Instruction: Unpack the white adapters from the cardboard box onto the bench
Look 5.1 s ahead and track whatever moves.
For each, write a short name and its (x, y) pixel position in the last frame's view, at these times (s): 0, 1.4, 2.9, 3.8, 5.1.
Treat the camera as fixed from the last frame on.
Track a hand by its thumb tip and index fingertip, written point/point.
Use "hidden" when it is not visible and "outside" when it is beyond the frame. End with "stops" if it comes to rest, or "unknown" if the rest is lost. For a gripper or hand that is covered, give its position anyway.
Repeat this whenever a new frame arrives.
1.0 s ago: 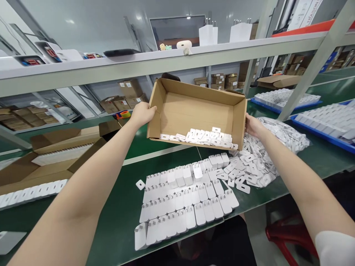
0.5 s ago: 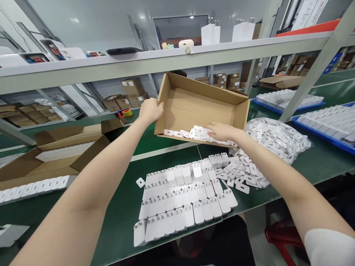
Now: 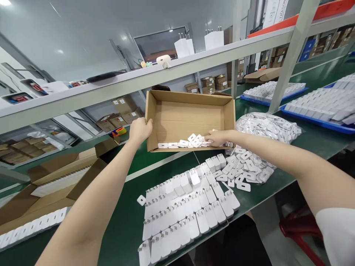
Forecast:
bunch of white adapter plates: (195, 142) (197, 142) (196, 144) (178, 149) (200, 145)
right hand: (213, 146)/(207, 143) (217, 145)/(220, 143) (225, 146)/(223, 147) (168, 149)/(164, 148) (159, 155)/(163, 152)

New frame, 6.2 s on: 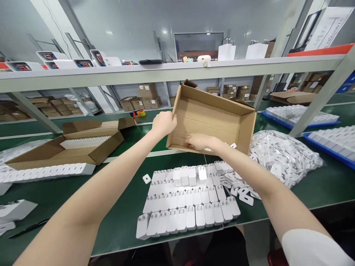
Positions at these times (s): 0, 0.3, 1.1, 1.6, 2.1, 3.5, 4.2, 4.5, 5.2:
shallow brown cardboard box: (211, 122) (209, 121) (208, 121) (208, 120) (208, 119) (206, 116) (207, 124) (206, 124) (207, 121)
bunch of white adapter plates: (211, 149) (219, 150) (219, 149) (218, 147) (223, 149) (227, 149) (219, 149) (219, 150) (222, 152)
left hand: (175, 116)/(172, 121) (175, 116)/(173, 121) (175, 117)/(173, 121) (176, 116)/(173, 121) (175, 117)/(171, 123) (176, 114)/(168, 121) (170, 122)/(163, 130) (169, 122)/(164, 131) (170, 122)/(167, 128)
right hand: (193, 146)/(187, 149) (218, 144)/(218, 148) (222, 146)/(220, 147) (223, 151)/(225, 148) (235, 157)/(237, 157) (251, 164)/(250, 157) (226, 151)/(230, 147) (226, 153)/(230, 150) (239, 151)/(236, 158)

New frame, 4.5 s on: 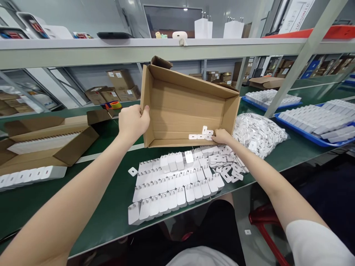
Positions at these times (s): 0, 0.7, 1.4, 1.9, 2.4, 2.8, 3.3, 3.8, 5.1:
shallow brown cardboard box: (187, 109) (189, 106) (190, 105) (195, 103) (193, 101) (195, 104) (194, 103) stops
bunch of white adapter plates: (204, 135) (205, 137) (203, 136) (207, 133) (207, 133) (201, 133) (203, 133) (209, 135) (220, 144)
left hand: (147, 108)/(142, 118) (148, 108)/(146, 116) (147, 106)/(146, 115) (149, 103)/(148, 112) (151, 102)/(149, 110) stops
right hand: (211, 137)/(214, 134) (221, 133)/(220, 140) (210, 138)/(214, 137) (217, 136)/(221, 139) (218, 127)/(216, 128) (197, 133)/(191, 134) (207, 132)/(198, 131) (205, 133)/(204, 135) (214, 139)/(216, 136)

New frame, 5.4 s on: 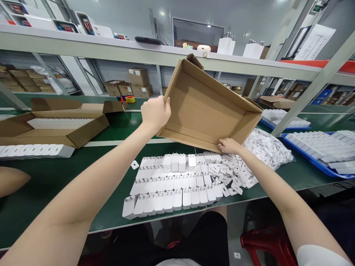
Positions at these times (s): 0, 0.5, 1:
left hand: (167, 99)/(164, 106) (171, 98)/(166, 104) (162, 100)/(156, 106)
right hand: (218, 148)/(221, 146) (223, 149)/(226, 153) (227, 154)/(228, 156)

